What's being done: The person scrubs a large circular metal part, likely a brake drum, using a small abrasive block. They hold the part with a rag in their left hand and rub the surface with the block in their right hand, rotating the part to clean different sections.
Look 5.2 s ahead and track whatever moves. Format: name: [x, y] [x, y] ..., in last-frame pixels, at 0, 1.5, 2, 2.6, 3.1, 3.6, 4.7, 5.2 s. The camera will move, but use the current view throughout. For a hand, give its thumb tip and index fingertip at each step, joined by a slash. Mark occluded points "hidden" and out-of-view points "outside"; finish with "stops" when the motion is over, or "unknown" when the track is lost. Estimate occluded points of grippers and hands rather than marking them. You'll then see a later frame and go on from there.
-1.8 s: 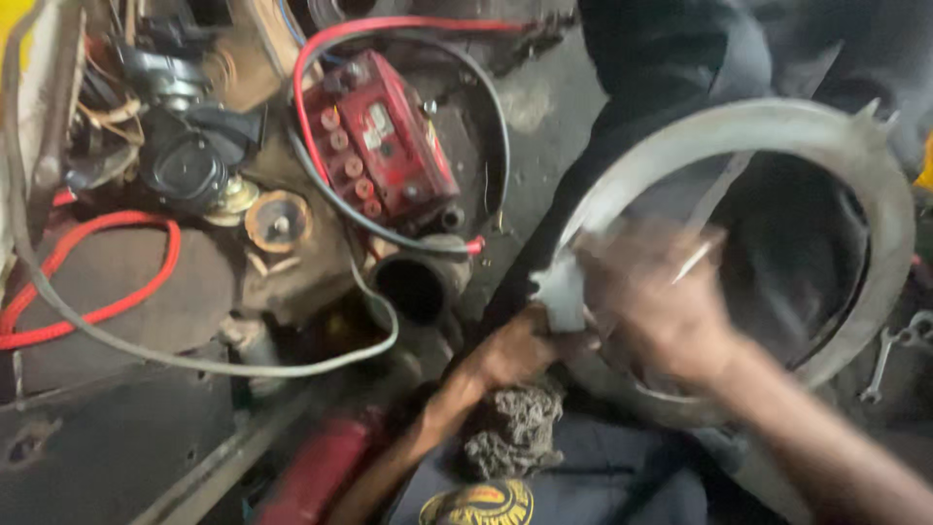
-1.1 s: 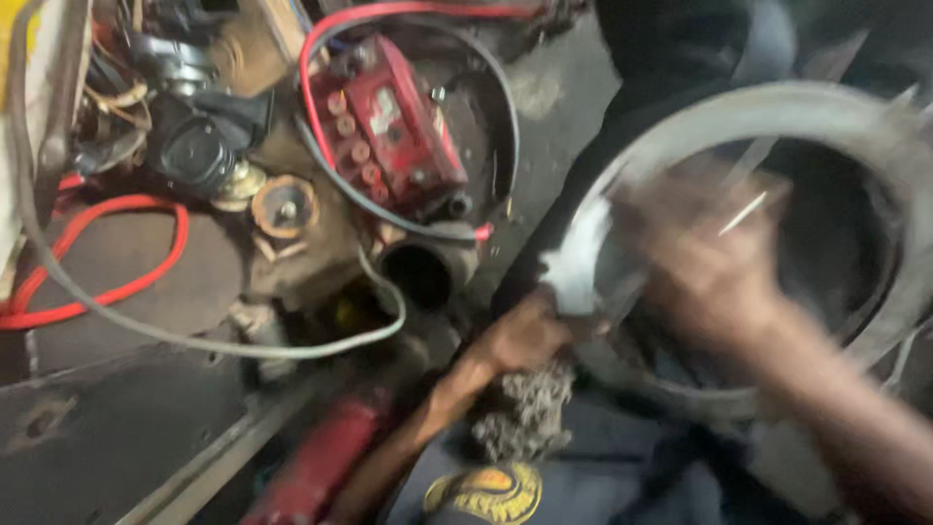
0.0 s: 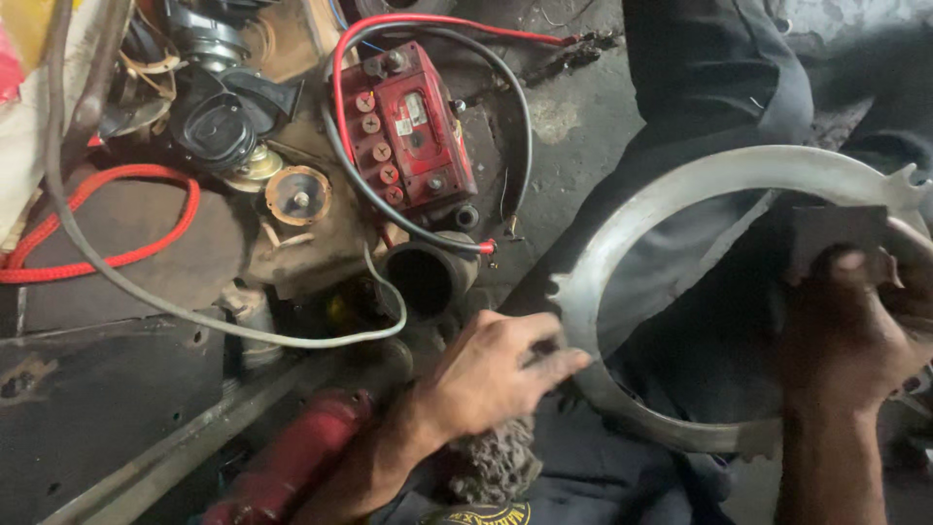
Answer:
large flat metal ring with tabs: [751, 299] [725, 293] [743, 299] [747, 291] [740, 295] [753, 292] [731, 300] [737, 291]
dirty gray rag: [491, 459] [453, 251] [496, 260] [516, 354] [541, 308] [563, 338] [553, 356] [562, 344]
small dark abrasive pad: [840, 238] hidden [851, 212] [679, 180] [674, 185] [701, 195] [682, 225] [711, 200]
left hand: [590, 359]/[562, 356] [444, 271]/[457, 260] [469, 258]/[476, 226] [533, 372]/[515, 301] [572, 282]/[565, 254] [588, 326]/[598, 303] [576, 341]/[576, 330] [578, 342]/[586, 321]
right hand: [834, 252]/[841, 233] [882, 307]/[854, 289] [832, 228]/[839, 212] [674, 216]/[667, 186] [667, 222]/[660, 190] [702, 227]/[694, 203] [681, 266]/[662, 251] [689, 262]/[685, 237]

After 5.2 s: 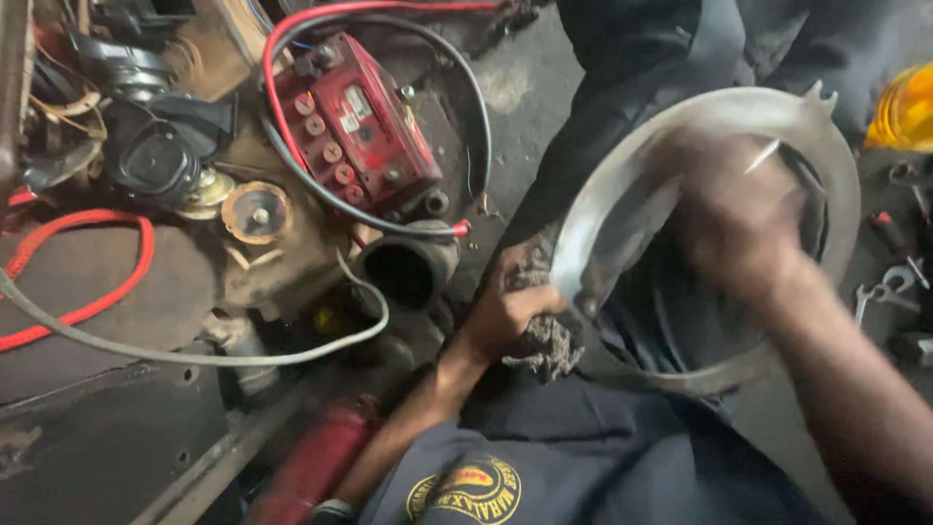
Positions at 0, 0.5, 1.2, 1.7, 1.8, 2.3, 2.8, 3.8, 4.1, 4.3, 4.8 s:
large flat metal ring with tabs: [704, 241] [710, 247] [708, 248] [720, 258] [721, 253] [721, 258] [723, 253] [718, 266] [726, 271] [714, 255] [713, 254]
dirty gray rag: [541, 321] [538, 327] [535, 328] [541, 335] [540, 333] [539, 341] [539, 342] [536, 348] [541, 353] [535, 342] [532, 331]
small dark abrasive pad: [663, 153] [589, 225] [638, 190] [608, 240] [609, 240] [639, 202] [655, 167] [633, 188] [649, 190] [689, 150] [642, 170]
left hand: [558, 316]/[561, 294] [562, 306]/[578, 268] [555, 311]/[575, 279] [563, 313]/[581, 275] [558, 313]/[568, 287] [558, 321]/[554, 257] [561, 325]/[562, 263] [559, 328]/[563, 268] [559, 323]/[562, 262] [559, 326]/[563, 269] [557, 308]/[562, 247]
right hand: [652, 219]/[643, 195] [621, 243]/[611, 234] [657, 232]/[644, 222] [645, 268]/[630, 254] [654, 254]/[640, 242] [679, 231]/[663, 222] [661, 216]/[649, 193] [629, 247]/[616, 221] [629, 236]/[622, 228] [681, 193]/[666, 174] [681, 194]/[672, 177]

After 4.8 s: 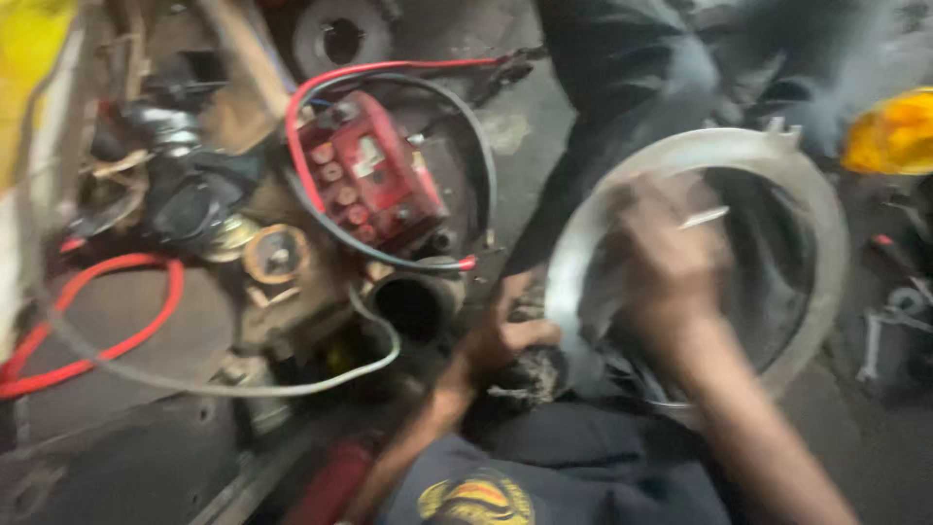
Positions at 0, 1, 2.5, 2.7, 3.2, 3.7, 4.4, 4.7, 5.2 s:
large flat metal ring with tabs: [698, 277] [677, 274] [715, 312] [696, 318] [715, 293] [707, 253] stops
dirty gray rag: [531, 357] [517, 361] [767, 150] [739, 151] [574, 266] [555, 252] [557, 271] stops
small dark abrasive pad: [620, 201] [751, 185] [831, 427] [786, 423] outside [640, 170] [640, 155] [647, 144] [694, 143]
left hand: [554, 334]/[556, 275] [539, 349]/[578, 274] [737, 164]/[777, 128] [735, 196]/[731, 164] [632, 231]/[672, 204] [589, 235]/[606, 212] [585, 246]/[604, 201] [592, 246]/[595, 195] [586, 245]/[607, 208]
right hand: [657, 222]/[648, 207] [740, 218]/[737, 180] [897, 418]/[870, 402] [854, 424]/[823, 405] outside [661, 202]/[636, 164] [655, 199]/[624, 171] [647, 189]/[624, 162] [699, 180]/[682, 148]

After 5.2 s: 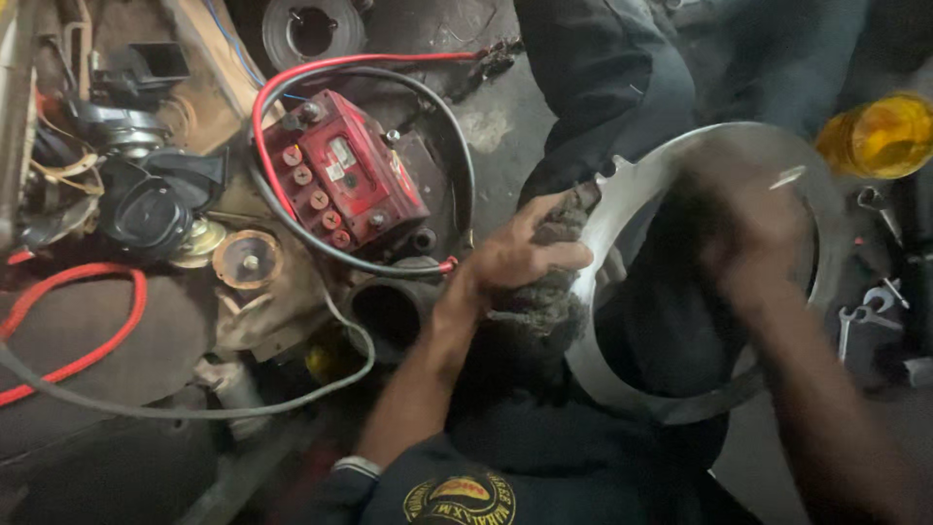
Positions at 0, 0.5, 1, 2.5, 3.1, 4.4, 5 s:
large flat metal ring with tabs: [707, 271] [702, 274] [697, 261] [701, 255] [720, 262] [704, 260] [708, 321]
dirty gray rag: [551, 280] [534, 278] [536, 271] [534, 265] [538, 267] [531, 268] [530, 329]
small dark abrasive pad: [691, 160] [625, 200] [699, 165] [746, 142] [646, 175] [781, 168] [890, 258]
left hand: [580, 260]/[601, 220] [569, 254]/[567, 196] [561, 255]/[546, 198] [564, 247]/[570, 200] [578, 248]/[583, 202] [535, 266]/[566, 235] [560, 332]/[592, 274]
right hand: [695, 197]/[679, 166] [669, 218]/[649, 189] [703, 206]/[685, 171] [727, 185]/[716, 147] [659, 215]/[650, 186] [760, 204]/[759, 158] outside/[910, 267]

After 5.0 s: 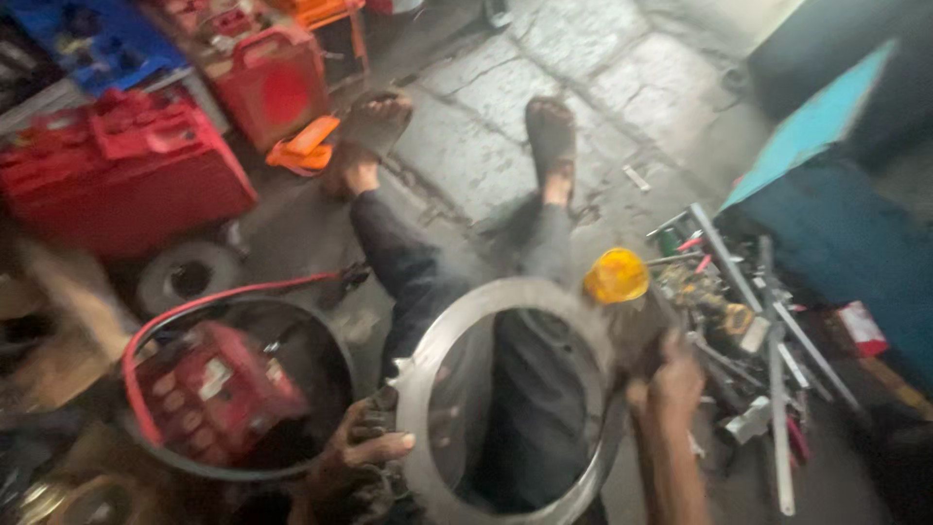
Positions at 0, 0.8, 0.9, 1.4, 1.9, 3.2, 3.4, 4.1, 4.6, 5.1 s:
large flat metal ring with tabs: [506, 405] [433, 325] [421, 322] [440, 313] [451, 319] [482, 321] [488, 328] [492, 314] [466, 335] [512, 323]
dirty gray rag: [376, 452] outside outside [345, 367] [379, 429] [390, 432] [389, 436] [388, 434] [344, 439] [396, 437]
small dark abrasive pad: [641, 332] [427, 240] [419, 244] [436, 233] [392, 271] [423, 252] [407, 352] [416, 267] [543, 294] [644, 316]
left hand: [399, 446]/[421, 393] [453, 477]/[469, 441] [446, 504]/[456, 479] [374, 341]/[364, 319] [399, 382]/[398, 353] [400, 410]/[393, 355] [407, 420]/[389, 353] [401, 412]/[399, 354] [371, 403]/[394, 336] [399, 351]/[392, 316]
right hand: [672, 337]/[656, 336] [445, 241]/[432, 227] [434, 248]/[422, 231] [449, 225]/[441, 216] [402, 275]/[387, 267] [426, 327]/[406, 296] [427, 345]/[405, 313] [434, 373]/[407, 332] [620, 287]/[603, 273] [664, 309]/[646, 309]

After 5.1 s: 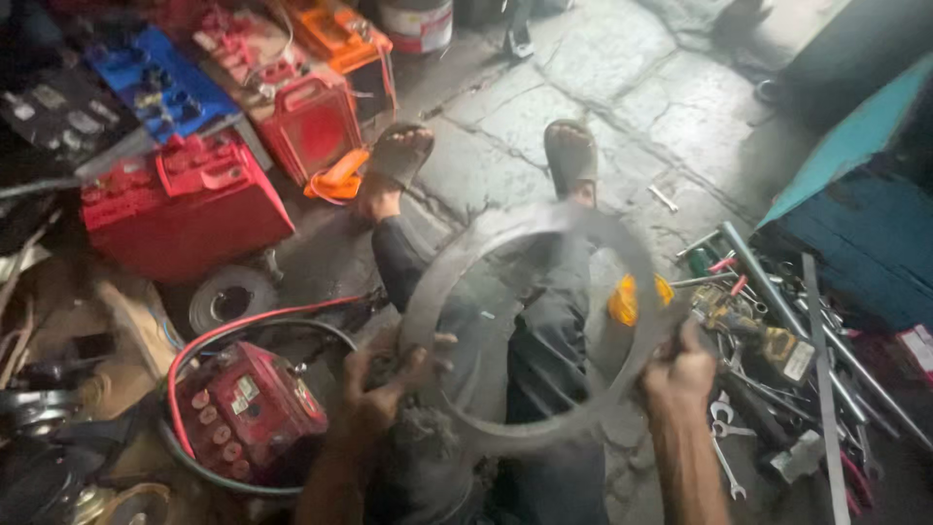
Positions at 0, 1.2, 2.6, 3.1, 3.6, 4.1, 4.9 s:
large flat metal ring with tabs: [531, 328] [498, 366] [463, 343] [464, 348] [477, 351] [464, 333] [484, 350]
dirty gray rag: [415, 430] [346, 398] [360, 390] [360, 392] [366, 395] [358, 381] [369, 399]
small dark abrasive pad: [671, 324] [645, 367] [401, 305] [395, 376] [401, 402] [412, 320] [404, 433]
left hand: [418, 349]/[412, 318] [350, 348]/[389, 340] [367, 340]/[392, 344] [369, 341]/[386, 351] [375, 344]/[393, 350] [374, 338]/[389, 346] [380, 343]/[404, 347]
right hand: [691, 315]/[672, 316] [661, 357]/[658, 369] [423, 317]/[397, 311] [431, 391]/[409, 378] [441, 420]/[421, 407] [450, 433]/[421, 406] [454, 425]/[425, 410]

